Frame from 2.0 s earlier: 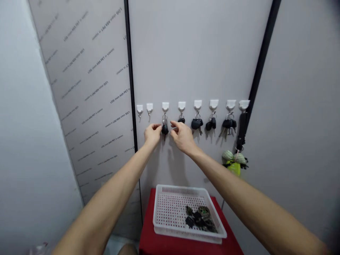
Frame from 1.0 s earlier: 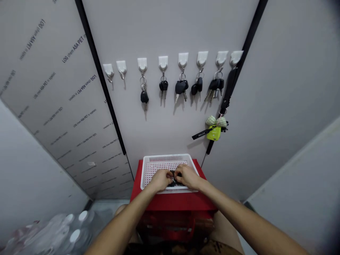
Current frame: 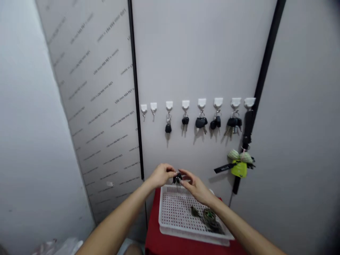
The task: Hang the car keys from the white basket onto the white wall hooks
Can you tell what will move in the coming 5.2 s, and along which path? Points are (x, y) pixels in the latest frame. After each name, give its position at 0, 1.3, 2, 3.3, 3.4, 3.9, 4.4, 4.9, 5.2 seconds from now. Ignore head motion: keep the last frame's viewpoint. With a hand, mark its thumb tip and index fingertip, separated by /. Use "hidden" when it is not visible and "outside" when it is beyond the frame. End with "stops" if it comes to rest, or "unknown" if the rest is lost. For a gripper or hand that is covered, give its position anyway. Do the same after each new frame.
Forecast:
key bunch with green-gold charm: (208, 218) (208, 218) (207, 218) (196, 197) (193, 193) (150, 140) (139, 123) (145, 129) (146, 130)
bunch of slim black-headed keys: (177, 178) (154, 122) stops
left hand: (176, 173)/(177, 176) (163, 158)/(166, 155) (191, 218)/(195, 211) (189, 196)/(190, 201) (185, 189)/(186, 192) (150, 128)/(151, 131) (141, 115)/(142, 115) (143, 138)/(143, 134) (178, 163)/(172, 143)
right hand: (181, 181)/(178, 171) (187, 174)/(182, 170) (211, 219)/(205, 212) (199, 183)/(203, 182) (200, 181)/(203, 179) (151, 148)/(150, 131) (140, 130)/(139, 124) (164, 159)/(160, 152) (186, 170)/(182, 158)

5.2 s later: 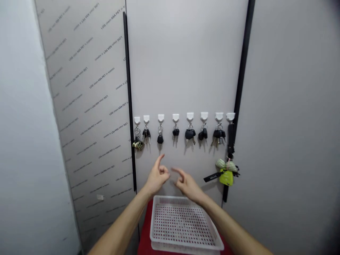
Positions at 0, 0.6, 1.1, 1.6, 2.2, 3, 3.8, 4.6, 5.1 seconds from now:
key bunch with green-gold charm: (138, 143) (138, 143) (138, 139) (134, 134) (133, 131) (138, 122) (161, 231) (161, 225) (161, 225)
bunch of slim black-headed keys: (147, 134) (147, 134) (147, 134) (147, 134) (147, 134) (142, 131) (175, 211) stops
black keys on linked rings: (160, 138) (160, 138) (160, 138) (160, 133) (163, 126) (165, 112) (167, 121) (160, 129) (160, 120)
left hand: (168, 175)/(163, 155) (186, 150)/(171, 125) (145, 142)/(139, 134) (135, 138)/(136, 133) (135, 123)/(135, 120) (139, 122)/(140, 125) (164, 211)/(168, 217) (164, 124)/(165, 126) (163, 128)/(161, 121)
right hand: (177, 182)/(173, 169) (185, 146)/(194, 123) (166, 140)/(166, 135) (159, 131)/(159, 134) (164, 126)/(165, 130) (165, 111)/(167, 115) (170, 117)/(173, 122) (175, 121)/(176, 125) (177, 131)/(178, 126)

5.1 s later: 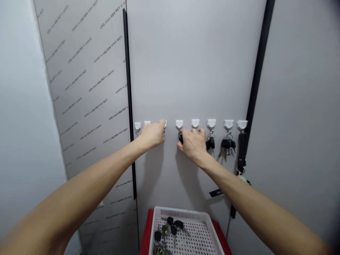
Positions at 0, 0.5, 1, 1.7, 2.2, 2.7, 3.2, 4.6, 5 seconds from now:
black keys on linked rings: (161, 131) (162, 122) (166, 126) (178, 237) (184, 250) (184, 250) hidden hidden hidden
small pair of black keys: (181, 138) (186, 118) (187, 189) (201, 247) (201, 247) (201, 247) hidden hidden hidden
key bunch with wide black heads: (195, 144) (195, 144) (195, 144) (195, 144) (199, 141) (200, 143) (195, 253) hidden hidden
keys with oval black fob: (211, 143) (211, 143) (211, 143) (211, 143) (214, 140) (201, 165) outside stops
key bunch with silver clip: (228, 145) (228, 145) (228, 145) (228, 145) (228, 145) (228, 145) (228, 145) (184, 238) hidden
black strap keychain with neon tag and bow: (242, 177) (242, 177) (242, 177) (242, 177) (242, 177) (242, 177) (242, 177) (203, 230) (204, 230)
left hand: (165, 138)/(163, 129) (161, 124)/(164, 124) (166, 125)/(167, 124) (176, 240)/(180, 231) (199, 142)/(197, 135) (199, 141)/(201, 139) (201, 210)/(203, 205) (182, 232)/(187, 230) (186, 162)/(192, 183)
right hand: (181, 140)/(182, 135) (185, 122)/(181, 119) (190, 192)/(183, 191) (204, 190)/(198, 184) (219, 141)/(217, 137) (208, 161)/(201, 159) (224, 202)/(218, 199) (201, 226)/(198, 230) (214, 169)/(211, 189)

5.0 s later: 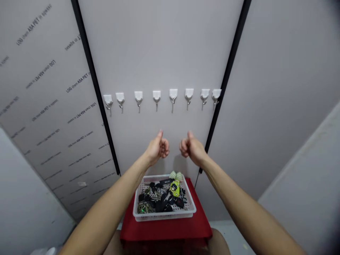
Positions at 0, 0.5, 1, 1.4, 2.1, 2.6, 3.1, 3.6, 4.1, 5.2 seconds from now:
key bunch with silver clip: hidden hidden hidden hidden hidden hidden hidden (166, 197) (165, 193) (169, 177)
black strap keychain with neon tag and bow: (175, 186) (175, 186) (174, 186) (171, 188) (187, 167) (213, 149) (209, 151) (205, 149) stops
left hand: (162, 133)/(167, 151) (168, 126)/(174, 148) (165, 189)/(164, 182) (165, 202)/(167, 196) (192, 161)/(193, 158) (217, 136)/(218, 138) (206, 143)/(208, 139) (163, 183)/(165, 181) (163, 193)/(164, 195) (170, 179)/(172, 175)
right hand: (187, 137)/(184, 153) (188, 128)/(187, 147) (178, 182)/(175, 182) (171, 199)/(166, 192) (191, 144)/(185, 144) (219, 107)/(213, 113) (212, 116)/(210, 123) (181, 180)/(178, 179) (169, 194)/(165, 194) (174, 175)/(174, 176)

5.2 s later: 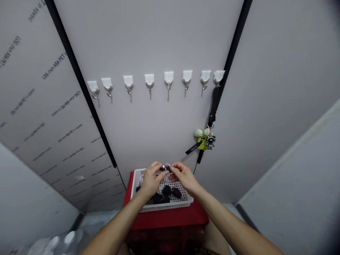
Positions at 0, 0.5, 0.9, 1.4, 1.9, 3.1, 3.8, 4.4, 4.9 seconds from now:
keys with oval black fob: (176, 193) (176, 193) (176, 193) (176, 193) (167, 189) (168, 168) (189, 100) (186, 103) (186, 103)
key bunch with silver clip: (166, 169) (183, 151) (204, 103) (201, 108) stops
left hand: (167, 171)/(169, 167) (183, 145)/(186, 145) (202, 116)/(205, 109) (179, 134)/(183, 128) (156, 186)/(159, 183) (163, 170)/(165, 175) (187, 102)/(185, 100) (175, 124)/(175, 122) (150, 184)/(153, 179)
right hand: (171, 167)/(171, 168) (183, 149)/(180, 147) (209, 92)/(206, 96) (206, 109)/(204, 105) (169, 185)/(165, 182) (174, 167)/(171, 170) (193, 91)/(190, 92) (193, 105)/(190, 99) (159, 176)/(157, 174)

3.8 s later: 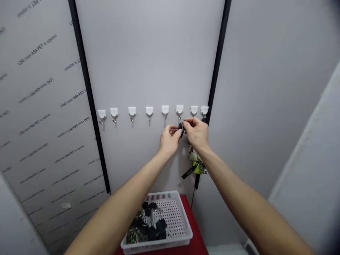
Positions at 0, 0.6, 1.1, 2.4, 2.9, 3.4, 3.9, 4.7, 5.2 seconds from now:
bunch of slim black-headed keys: (149, 208) (149, 208) (149, 207) (167, 129) (166, 125) stops
key bunch with wide black heads: (160, 227) (160, 227) (160, 227) (160, 227) (160, 227) (160, 227) (151, 229) (150, 167) (150, 124)
left hand: (180, 131)/(178, 129) (171, 149)/(170, 146) (145, 213)/(148, 207) (166, 130)/(164, 127) (164, 126)/(164, 127) (155, 199)/(158, 194) (148, 230)/(152, 224) (151, 172)/(152, 166) (148, 123)/(149, 127)
right hand: (184, 123)/(182, 123) (185, 134)/(182, 128) (155, 203)/(153, 201) (169, 123)/(167, 123) (170, 120)/(165, 119) (163, 192)/(159, 191) (159, 231)/(157, 233) (151, 162)/(151, 162) (153, 120)/(148, 119)

